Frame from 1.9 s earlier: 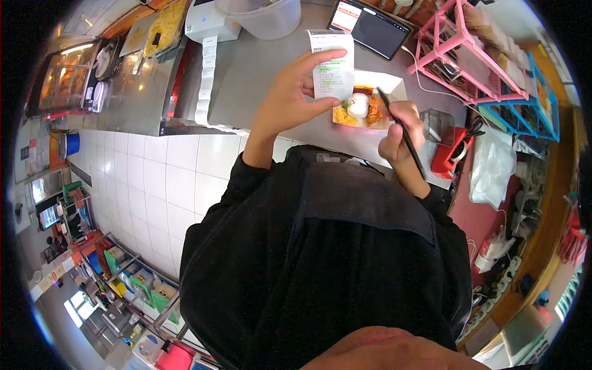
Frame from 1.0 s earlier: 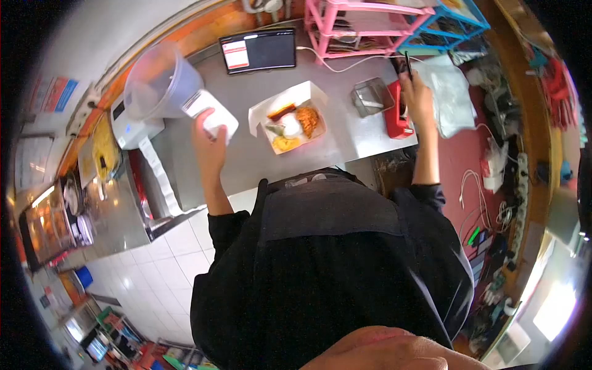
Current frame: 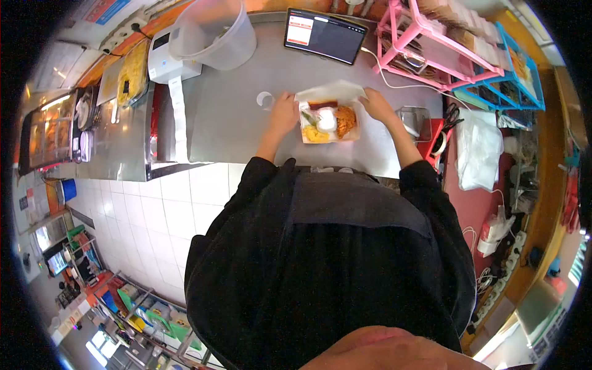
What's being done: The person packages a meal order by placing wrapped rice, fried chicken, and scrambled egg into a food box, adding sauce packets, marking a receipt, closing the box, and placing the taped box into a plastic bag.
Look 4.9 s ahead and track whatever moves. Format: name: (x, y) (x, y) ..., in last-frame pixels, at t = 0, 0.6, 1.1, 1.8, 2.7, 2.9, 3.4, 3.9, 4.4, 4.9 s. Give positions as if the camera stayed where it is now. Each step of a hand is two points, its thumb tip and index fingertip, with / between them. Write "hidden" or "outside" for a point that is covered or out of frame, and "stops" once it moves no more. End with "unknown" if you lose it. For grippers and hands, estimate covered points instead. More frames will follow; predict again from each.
white and red paper food box: (329, 117) (327, 122) (326, 126) stops
left hand: (296, 106)/(295, 97) (299, 122)/(299, 109) (294, 134)/(298, 118) (301, 120)/(296, 112) stops
right hand: (359, 100)/(359, 89) (356, 117)/(354, 106) (355, 127)/(352, 111) (354, 118)/(354, 114) (345, 120)/(351, 118) (345, 118)/(348, 119) (343, 121)/(353, 122) (345, 114)/(350, 124) (341, 118)/(351, 122) (351, 122)/(360, 122)

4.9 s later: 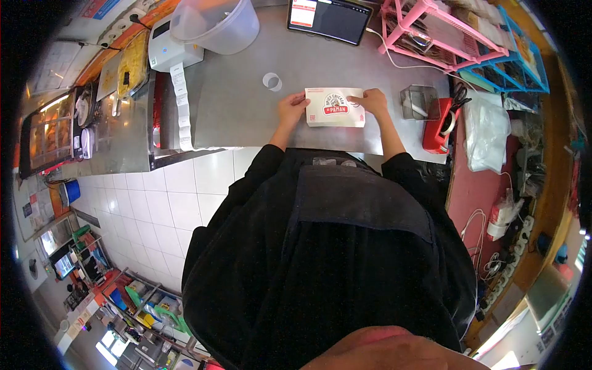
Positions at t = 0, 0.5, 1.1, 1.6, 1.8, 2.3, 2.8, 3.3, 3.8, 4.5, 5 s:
white and red paper food box: (335, 107) (336, 106) (337, 105) (334, 95) (333, 102) (338, 107) (339, 109) (337, 111) (338, 110) stops
left hand: (309, 99)/(306, 93) (319, 110)/(306, 81) (312, 119)/(323, 83) (305, 61)/(306, 64) (304, 83)/(307, 78) (313, 112)/(314, 100) (310, 118)/(313, 100) (311, 102)/(305, 101) (319, 123)/(329, 91) (341, 131)/(342, 99) (345, 125)/(347, 108)
right hand: (359, 101)/(368, 101) (360, 124)/(366, 90) (361, 125)/(355, 87) (361, 64)/(359, 69) (362, 83)/(361, 79) (366, 110)/(365, 97) (365, 116)/(367, 94) (362, 108)/(364, 102) (362, 128)/(340, 96) (339, 130)/(340, 101) (383, 133)/(385, 119)

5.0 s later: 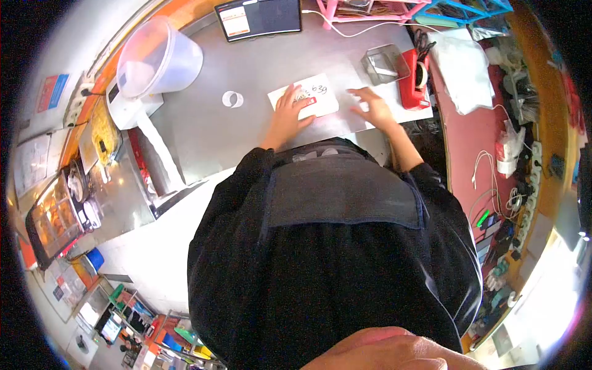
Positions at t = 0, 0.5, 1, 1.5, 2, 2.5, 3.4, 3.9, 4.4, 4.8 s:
short printed receipt: (232, 99) (232, 99) (232, 99) (232, 99) (232, 99) (232, 99) (245, 93) (292, 56) (320, 89) (321, 90)
left hand: (313, 116)/(309, 99) (309, 115)/(306, 94) (315, 123)/(310, 100) (310, 118)/(307, 109) (302, 116)/(305, 110) (303, 118)/(305, 105) (256, 93)/(243, 86) (301, 66)/(298, 57) (332, 105)/(318, 83) (323, 100)/(319, 89)
right hand: (354, 110)/(351, 96) (334, 111)/(321, 99) (334, 114)/(324, 102) (424, 92)/(422, 92) (399, 119)/(403, 122) (311, 116)/(310, 115) (422, 87)/(436, 87) (421, 87)/(420, 90) (429, 103)/(427, 103) (424, 111)/(422, 114)

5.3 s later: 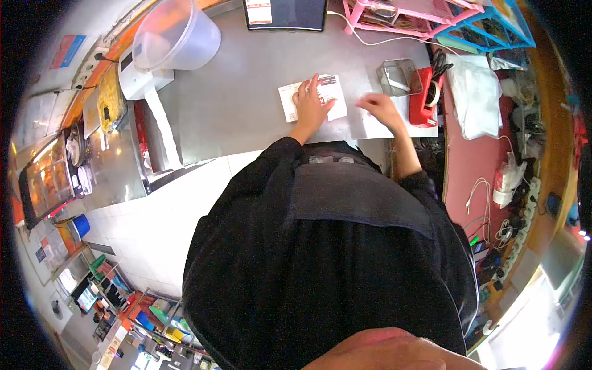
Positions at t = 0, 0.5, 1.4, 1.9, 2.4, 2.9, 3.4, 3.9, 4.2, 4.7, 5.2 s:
clear plastic bag: hidden hidden hidden (475, 90) (473, 91) (490, 98) (340, 88) (241, 112) (210, 136) (210, 142) (206, 153)
left hand: (336, 102)/(316, 75) (338, 105)/(314, 75) (337, 102)/(322, 77) (313, 82)/(291, 67) (302, 78)/(276, 61) (295, 77)/(262, 57) (265, 116)/(260, 64) (163, 150)/(190, 107) (166, 134)/(173, 127) (207, 151)/(203, 148) (178, 169)/(176, 163)
right hand: (359, 103)/(359, 105) (320, 88)/(331, 78) (359, 91)/(358, 78) (469, 89)/(469, 90) (477, 92)/(478, 93) (523, 81)/(518, 83) (373, 5)/outside (306, 27)/(307, 23) (270, 31)/(272, 25) (205, 150)/(207, 124) (253, 128)/(232, 116)

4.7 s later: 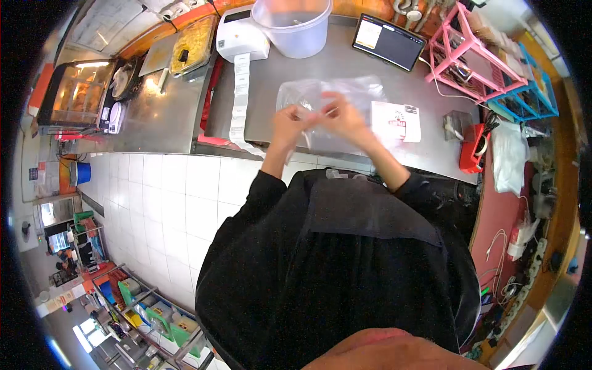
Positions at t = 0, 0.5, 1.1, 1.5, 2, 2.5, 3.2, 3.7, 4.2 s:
white and red paper food box: (395, 123) (395, 123) (395, 123) (395, 123) (395, 123) (395, 123) (375, 96) (339, 121) (340, 122)
short printed receipt: (412, 123) (412, 123) (412, 123) (412, 123) (412, 123) (412, 123) (385, 115) (364, 110) (360, 118)
clear plastic bag: (328, 109) (315, 120) (320, 110) (301, 129) (333, 106) (317, 115) (325, 112) (338, 119) (341, 118)
long printed paper strip: (240, 102) (240, 102) (240, 102) (240, 102) (240, 102) (240, 102) (240, 102) (240, 102) (242, 71)
left hand: (316, 118)/(312, 115) (265, 128)/(266, 120) (300, 116)/(298, 110) (262, 117)/(254, 108) (280, 139)/(283, 125) (284, 140)/(278, 101) (305, 134)/(296, 111) (311, 141)/(308, 105) (248, 62)/(228, 65)
right hand: (316, 116)/(325, 96) (367, 117)/(354, 98) (334, 124)/(325, 104) (338, 133)/(335, 115) (376, 91)/(373, 69) (356, 108)/(351, 98) (379, 113)/(378, 62) (342, 136)/(321, 104) (358, 75)/(356, 56)

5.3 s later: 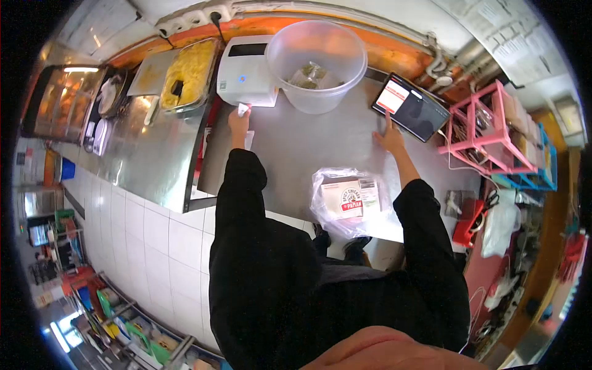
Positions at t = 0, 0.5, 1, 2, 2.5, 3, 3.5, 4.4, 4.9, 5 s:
long printed paper strip: (246, 129) (312, 180) (469, 252) (425, 291) hidden hidden hidden hidden hidden hidden
left hand: (249, 111)/(244, 107) (314, 150)/(309, 136) (361, 274)/(369, 258) (419, 263)/(427, 249) (415, 277)/(413, 261) (407, 252)/(404, 238) (401, 264)/(394, 248) (328, 201)/(318, 192) (318, 214)/(316, 191) (318, 206)/(319, 184)
right hand: (374, 133)/(389, 110) (322, 205)/(320, 172) (522, 244)/(521, 235) (424, 276)/(421, 275) (424, 275)/(421, 275) (471, 276)/(465, 270) (511, 252)/(509, 254) (510, 226)/(508, 218) (315, 208)/(314, 207) (317, 202)/(316, 201)

